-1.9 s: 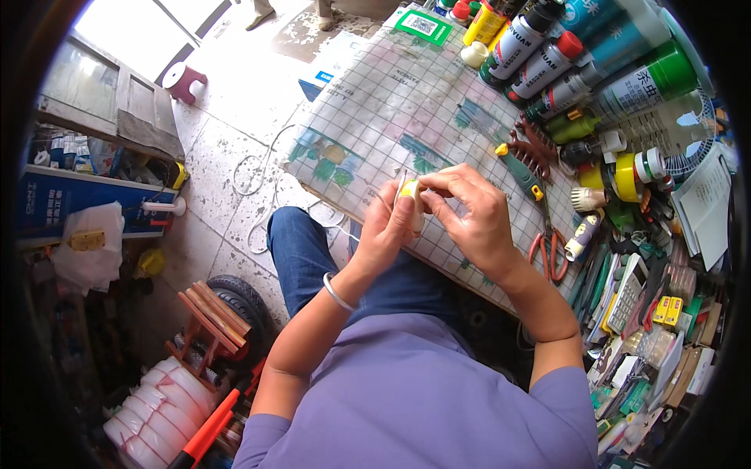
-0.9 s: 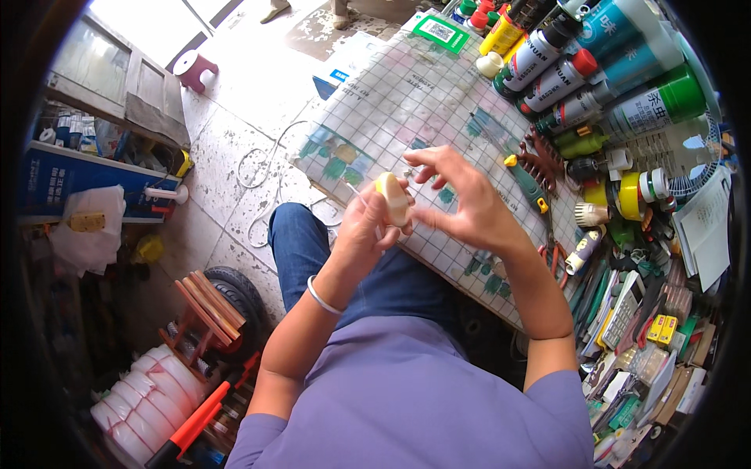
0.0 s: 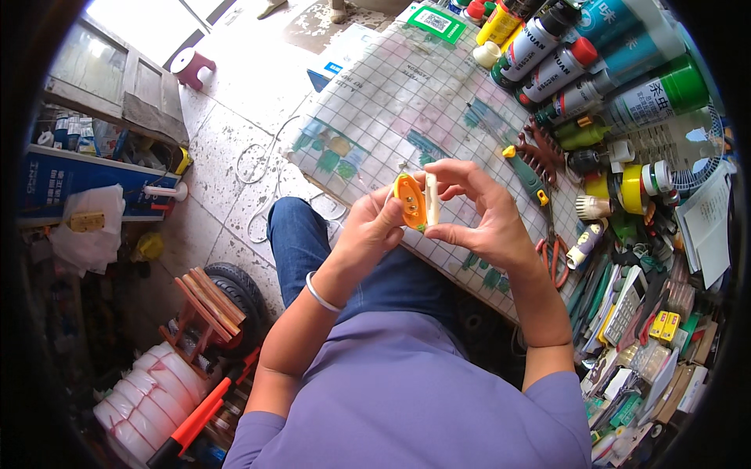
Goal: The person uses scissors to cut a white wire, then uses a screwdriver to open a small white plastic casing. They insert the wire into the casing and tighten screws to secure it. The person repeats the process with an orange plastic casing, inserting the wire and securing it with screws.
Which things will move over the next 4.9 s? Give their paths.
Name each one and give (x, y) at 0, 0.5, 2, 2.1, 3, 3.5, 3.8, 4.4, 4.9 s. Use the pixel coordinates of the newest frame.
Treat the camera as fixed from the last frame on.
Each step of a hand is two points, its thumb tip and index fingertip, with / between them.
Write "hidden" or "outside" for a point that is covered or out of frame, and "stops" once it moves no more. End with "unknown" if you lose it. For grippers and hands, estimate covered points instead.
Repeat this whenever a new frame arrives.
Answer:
orange plastic casing half: (410, 202) (404, 205) (375, 199) (384, 210) (363, 234) (349, 224) (377, 225) (385, 217) (398, 220)
white electrical wire: (388, 197) (365, 195) (420, 271) (420, 267) (437, 239) (438, 237) (419, 247) (427, 258) (446, 234)
small green wire grommet: (421, 229) (409, 234) hidden hidden hidden hidden hidden (386, 246) (406, 246)
left hand: (394, 196)/(422, 195) (374, 196)/(416, 184) (371, 193)/(388, 175) (385, 204)/(397, 182) (386, 231)/(377, 216) (370, 221)/(362, 208) (401, 224)/(395, 210) (362, 203)/(394, 188) (375, 207)/(400, 193)
right hand: (429, 228)/(428, 168) (448, 211)/(436, 176) (447, 250)/(441, 236) (445, 242)/(439, 230) (488, 227)/(480, 230) (508, 223)/(502, 215) (421, 256)/(428, 238) (443, 244)/(446, 241) (405, 254)/(419, 234)

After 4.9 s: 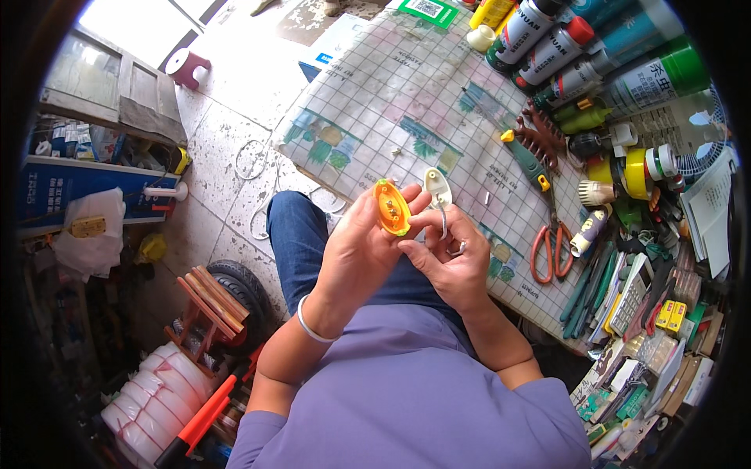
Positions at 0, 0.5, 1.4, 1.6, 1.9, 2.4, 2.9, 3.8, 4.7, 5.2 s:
orange plastic casing half: (392, 209) (399, 217) (380, 174) (380, 174) (380, 174) (380, 174) (380, 174) (380, 174) (380, 174) (389, 219)
white electrical wire: (444, 223) (457, 245) (405, 241) (436, 233) (420, 241) (409, 240) (413, 255) (430, 264) (409, 244) (420, 243)
small green wire grommet: (401, 236) (420, 243) (423, 220) (413, 230) (397, 223) (392, 223) (398, 243) (413, 258) hidden hidden
left hand: (368, 196)/(395, 181) (386, 214)/(396, 182) (383, 207)/(381, 186) (406, 240)/(412, 225) (386, 223)/(404, 220) (382, 228)/(396, 218) (392, 248)/(401, 238) (404, 268)/(402, 249) (396, 233)/(382, 193) (393, 247)/(394, 199)
right hand: (400, 244)/(415, 223) (414, 251)/(420, 232) (419, 229)/(422, 210) (414, 236)/(413, 216) (423, 243)/(418, 226) (421, 252)/(426, 247) (418, 267)/(424, 264) (412, 269)/(418, 260) (426, 245)/(428, 231) (437, 240)/(446, 235)

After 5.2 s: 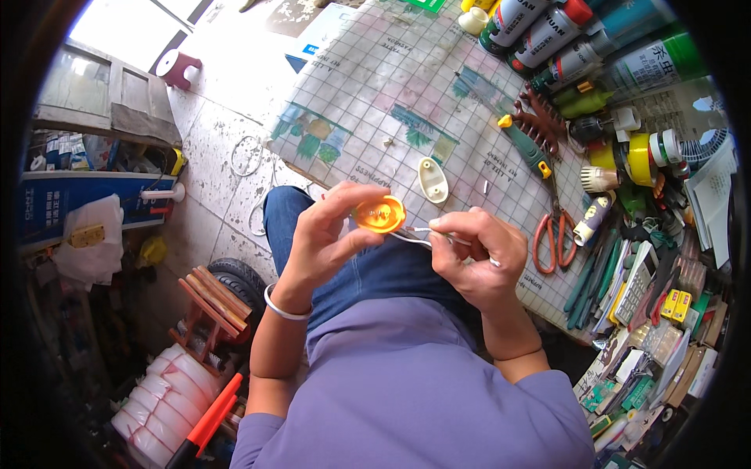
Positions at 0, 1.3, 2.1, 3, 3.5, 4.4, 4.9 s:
orange plastic casing half: (380, 215) (369, 212) (364, 190) (394, 190) (397, 197) (402, 191) (409, 185)
white electrical wire: (414, 238) (401, 242) (412, 240) (440, 234) (425, 246) (421, 246) (413, 243)
green and yellow screwdriver: (515, 135) (515, 135) (515, 135) (515, 135) (515, 135) (552, 188) (528, 200)
left hand: (386, 243)/(386, 192) (396, 221)/(387, 183) (374, 200)/(380, 164) (395, 195)/(410, 175) (399, 198)/(411, 180) (410, 204)/(416, 168) (411, 197)/(422, 177)
right hand: (432, 234)/(442, 230) (409, 232)/(417, 218) (425, 222)/(429, 210) (463, 217)/(472, 185) (538, 205)/(549, 188) (591, 207)/(608, 173) (571, 204)/(586, 181)

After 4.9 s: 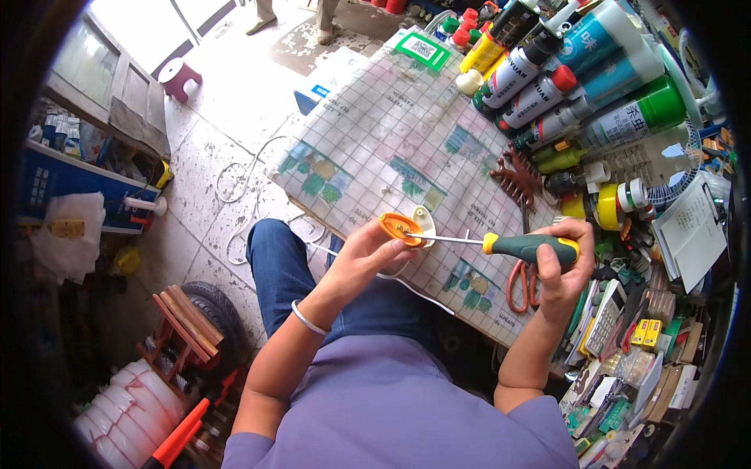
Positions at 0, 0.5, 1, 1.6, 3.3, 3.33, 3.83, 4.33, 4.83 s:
orange plastic casing half: (401, 230) (405, 230) (407, 229) (407, 230) (408, 234) (407, 233) (414, 247) (395, 221) (391, 210)
white electrical wire: (401, 281) (400, 283) (397, 282) (396, 281) (390, 287) (389, 285) (388, 284) (400, 275) (386, 280)
green and yellow screwdriver: (507, 245) (513, 224) (509, 214) (500, 205) (500, 188) (500, 187) (492, 254) (507, 236) (489, 238)
left hand: (403, 240)/(412, 223) (406, 240)/(416, 226) (410, 238)/(422, 227) (411, 239)/(422, 229) (413, 239)/(424, 236) (412, 238)/(423, 234) (399, 230)/(417, 235) (374, 207)/(405, 210) (384, 209)/(412, 217)
right hand: (543, 248)/(557, 229) (557, 213)/(572, 189) (553, 199)/(566, 175) (539, 183)/(554, 168) (533, 190)/(537, 160) (534, 192)/(537, 161) (523, 261)/(506, 239) (533, 246)/(519, 225) (513, 250)/(503, 229)

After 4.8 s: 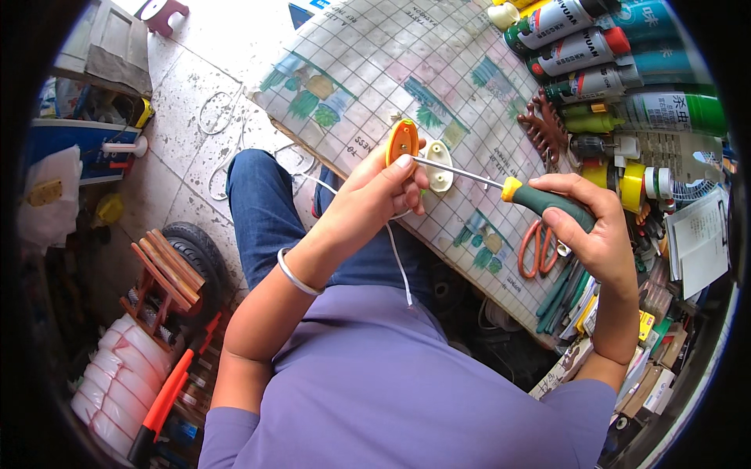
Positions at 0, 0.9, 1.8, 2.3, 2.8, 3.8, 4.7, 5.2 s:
orange plastic casing half: (402, 143) (392, 168) (385, 159) (386, 158) (386, 159) (381, 165) (367, 173) (376, 185)
white electrical wire: (390, 230) (388, 235) (393, 233) (392, 234) (392, 235) (393, 235) (405, 224) (418, 233)
small green wire grommet: hidden hidden (412, 192) (412, 192) (412, 193) hidden (384, 213) (424, 231)
green and yellow screwdriver: (527, 196) (522, 214) (510, 179) (515, 183) (521, 182) (543, 179) (490, 161) (490, 161)
left hand: (395, 141)/(428, 154) (375, 128)/(416, 165) (370, 125)/(409, 156) (372, 125)/(410, 156) (373, 126)/(410, 157) (363, 127)/(404, 153) (329, 135)/(386, 145) (328, 162)/(379, 152)
right hand: (550, 216)/(540, 187) (548, 231)/(536, 202) (597, 223)/(585, 161) (568, 207)/(578, 169) (561, 208)/(576, 169) (594, 197)/(597, 152) (426, 168)/(423, 159) (438, 206)/(451, 203)

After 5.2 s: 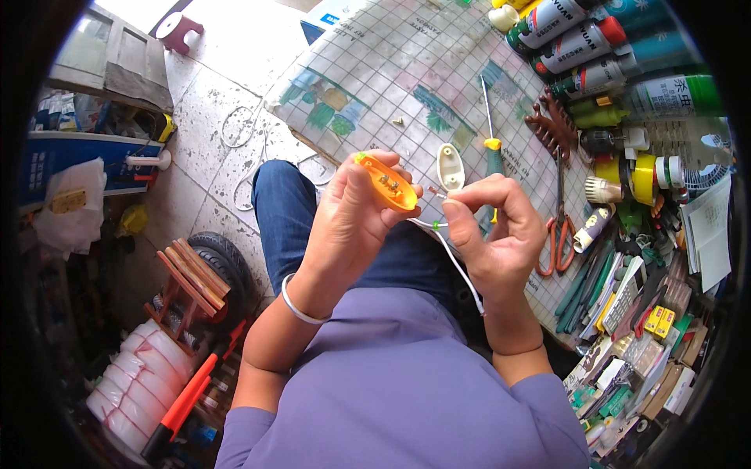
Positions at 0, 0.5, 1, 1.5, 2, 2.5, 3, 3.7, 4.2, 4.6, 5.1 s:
orange plastic casing half: (388, 184) (402, 198) (413, 212) (390, 149) (393, 147) (393, 147) (393, 147) (389, 147) (410, 185) (413, 189) (414, 191)
white electrical wire: (429, 227) (416, 224) (422, 219) (429, 228) (421, 225) (405, 232) (407, 228) (426, 224) stops
small green wire grommet: (435, 226) (439, 229) (441, 231) (444, 232) (432, 236) (412, 241) (415, 243) (445, 227) hidden hidden hidden
left hand: (345, 165)/(392, 156) (382, 224)/(384, 163) (422, 271)/(388, 191) (391, 169)/(377, 139) (417, 219)/(422, 193) (409, 210)/(407, 206) (399, 197)/(397, 209) (384, 171)/(377, 130) (401, 208)/(400, 162) (403, 213)/(403, 167) (407, 213)/(403, 172)
right hand: (447, 203)/(459, 198) (428, 224)/(441, 220) (430, 223)/(443, 222) (455, 192)/(464, 193) (433, 213)/(440, 209) (419, 226)/(421, 210) (417, 225)/(420, 212) (441, 198)/(450, 192) (450, 203)/(465, 208) (451, 206)/(465, 207) (447, 199)/(464, 206)

